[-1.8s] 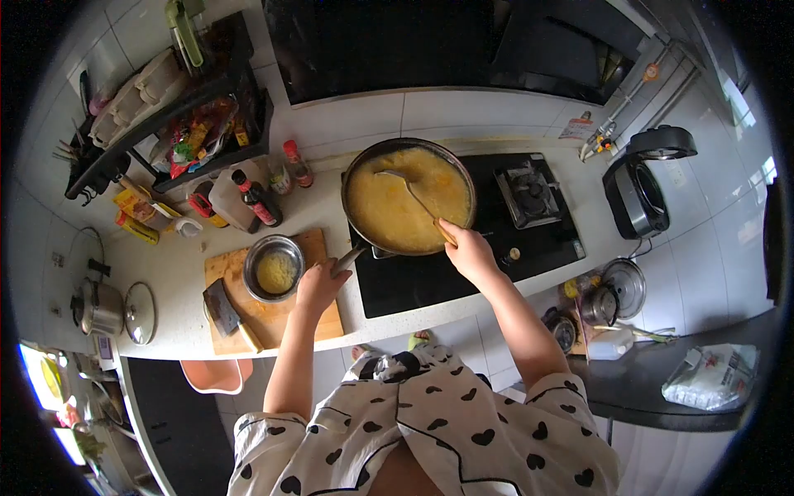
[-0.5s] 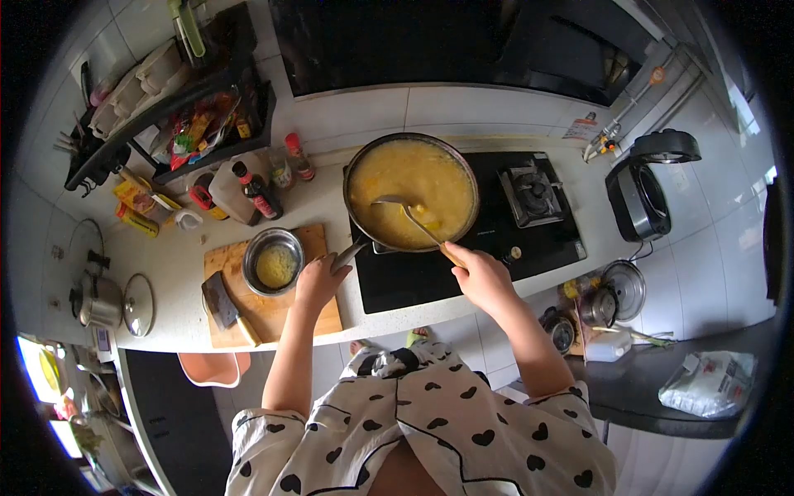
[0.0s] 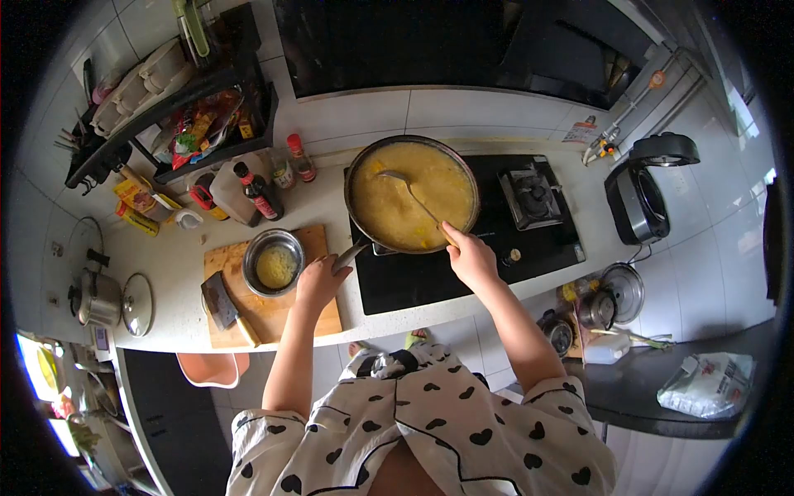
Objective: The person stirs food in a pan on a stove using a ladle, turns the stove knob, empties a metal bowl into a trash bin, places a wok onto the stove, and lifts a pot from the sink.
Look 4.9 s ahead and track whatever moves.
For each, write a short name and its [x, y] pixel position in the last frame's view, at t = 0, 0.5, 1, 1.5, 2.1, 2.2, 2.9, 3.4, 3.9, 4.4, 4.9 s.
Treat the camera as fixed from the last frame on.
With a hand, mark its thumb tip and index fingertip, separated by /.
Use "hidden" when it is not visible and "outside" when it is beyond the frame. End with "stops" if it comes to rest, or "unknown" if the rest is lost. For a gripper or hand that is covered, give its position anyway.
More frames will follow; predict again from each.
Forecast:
metal ladle with wooden handle: [422, 205] [445, 203] [446, 224] [457, 233] [456, 206] [452, 199] [442, 202] [443, 224] [440, 242] [428, 220] [428, 195]
right hand: [452, 248]/[447, 223] [467, 243]/[466, 221] [481, 260]/[473, 239] [500, 264]/[490, 244] [490, 241]/[483, 219] [485, 238]/[479, 215] [468, 245]/[463, 222] [479, 271]/[470, 243] [484, 285]/[472, 260] [466, 263]/[457, 237] [454, 237]/[449, 213]

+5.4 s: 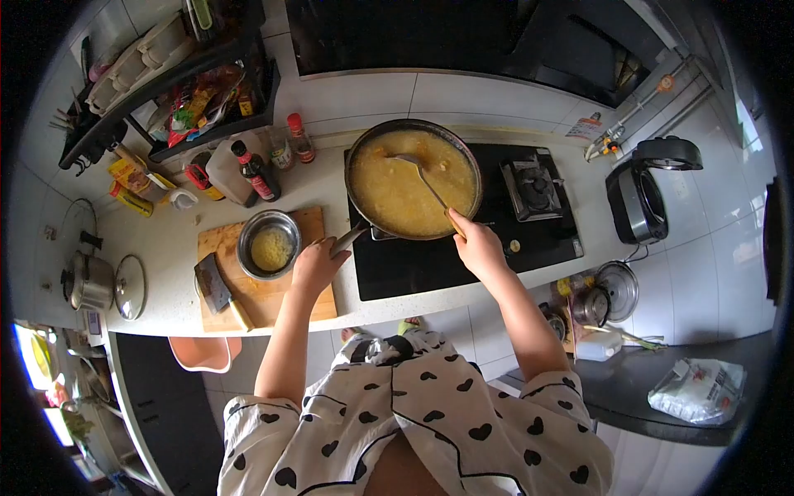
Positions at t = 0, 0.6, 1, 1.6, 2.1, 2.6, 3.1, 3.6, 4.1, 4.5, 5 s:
metal ladle with wooden handle: [433, 191] [435, 209] [442, 210] [463, 226] [465, 208] [444, 184] [421, 193] [428, 219] [434, 230] [428, 209] [440, 188]
right hand: [457, 237]/[453, 210] [469, 262]/[461, 232] [481, 264]/[472, 235] [503, 272]/[495, 248] [500, 248]/[493, 225] [468, 224]/[466, 203] [445, 231]/[443, 210] [463, 254]/[458, 232] [474, 266]/[467, 244] [463, 250]/[458, 228] [463, 231]/[463, 209]

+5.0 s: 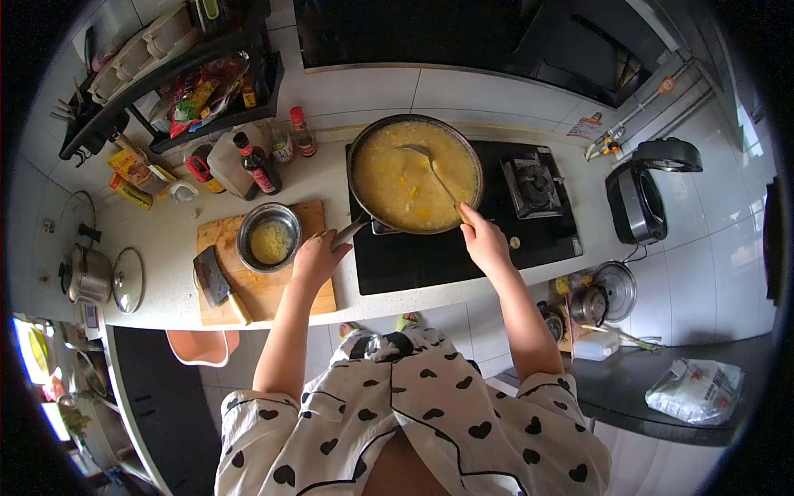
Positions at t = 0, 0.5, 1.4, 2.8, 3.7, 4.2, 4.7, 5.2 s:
metal ladle with wooden handle: [442, 182] [462, 191] [421, 209] [458, 191] [450, 202] stops
left hand: [348, 247]/[334, 237] [350, 247]/[333, 235] [349, 247]/[334, 237] [349, 247]/[333, 233] [347, 244]/[334, 224] [367, 233]/[361, 213] [321, 213]/[336, 199] [285, 230]/[297, 210]
right hand: [464, 225]/[464, 204] [478, 230]/[480, 218] [449, 241]/[443, 230] [472, 237]/[476, 220] [472, 248]/[482, 221] [402, 226]/[416, 200] [374, 211]/[373, 193] [312, 215]/[312, 196]

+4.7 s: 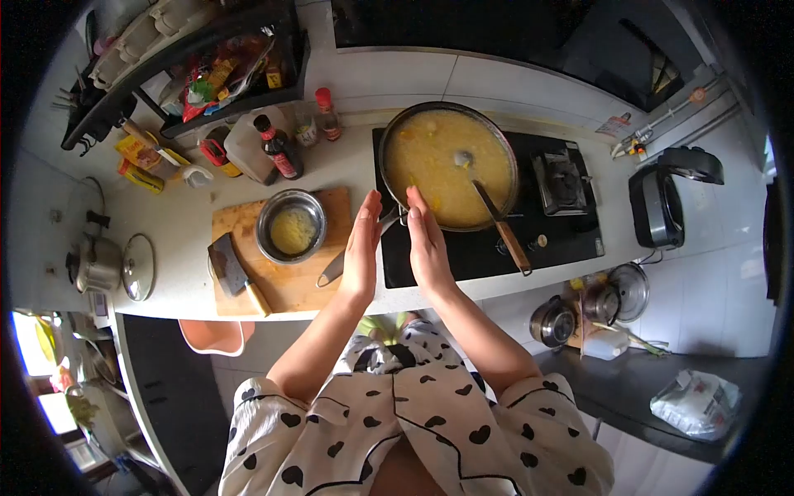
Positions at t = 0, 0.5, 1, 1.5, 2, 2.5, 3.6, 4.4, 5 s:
steel bowl: [292, 227] [292, 227] [292, 227] [292, 227] [287, 232] [244, 250] [159, 407] [179, 482] outside
left hand: [358, 211]/[371, 193] [319, 229]/[329, 205] [224, 243]/[234, 230] [261, 231]/[265, 225] [258, 237]/[263, 232] [219, 268]/[221, 257] [169, 428]/[165, 418] [198, 495]/[198, 491] outside
right hand: [417, 211]/[413, 189] [350, 214]/[348, 191] [248, 267]/[252, 237] [320, 250]/[336, 241] [320, 249]/[326, 250] [283, 256]/[289, 257] [175, 391]/[176, 389] [174, 467]/[173, 465] [205, 484]/[203, 483]

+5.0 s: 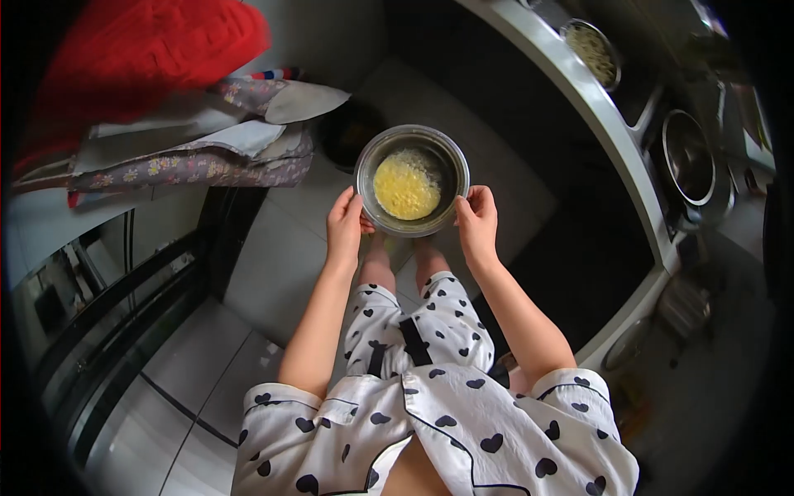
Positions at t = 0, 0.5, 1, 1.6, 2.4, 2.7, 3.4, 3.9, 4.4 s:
steel bowl: [412, 180] [359, 152] [364, 137] [369, 138] stops
left hand: [361, 198]/[356, 187] [328, 161]/[328, 156] [335, 139]/[337, 136] [344, 130]/[341, 133] [343, 130]/[341, 132] [343, 132]/[341, 135] [344, 134]/[343, 136] [340, 139]/[339, 141] [339, 144]/[339, 147]
right hand: [458, 196]/[463, 197] [391, 155]/[393, 156] [388, 145]/[390, 146] stops

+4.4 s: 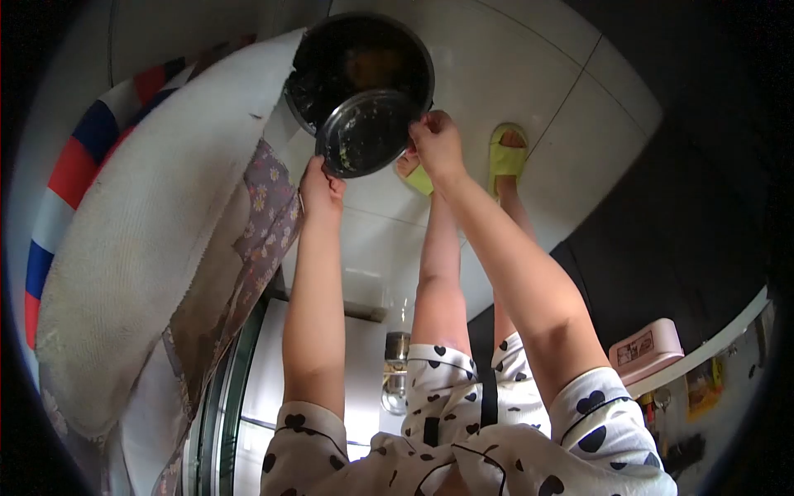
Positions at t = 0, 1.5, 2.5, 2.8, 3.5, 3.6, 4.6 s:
steel bowl: [368, 133] [459, 454] hidden hidden hidden hidden hidden
left hand: [319, 157]/[321, 165] [310, 454]/[337, 451] unknown
right hand: [411, 132]/[417, 133] [581, 424]/[593, 411] unknown

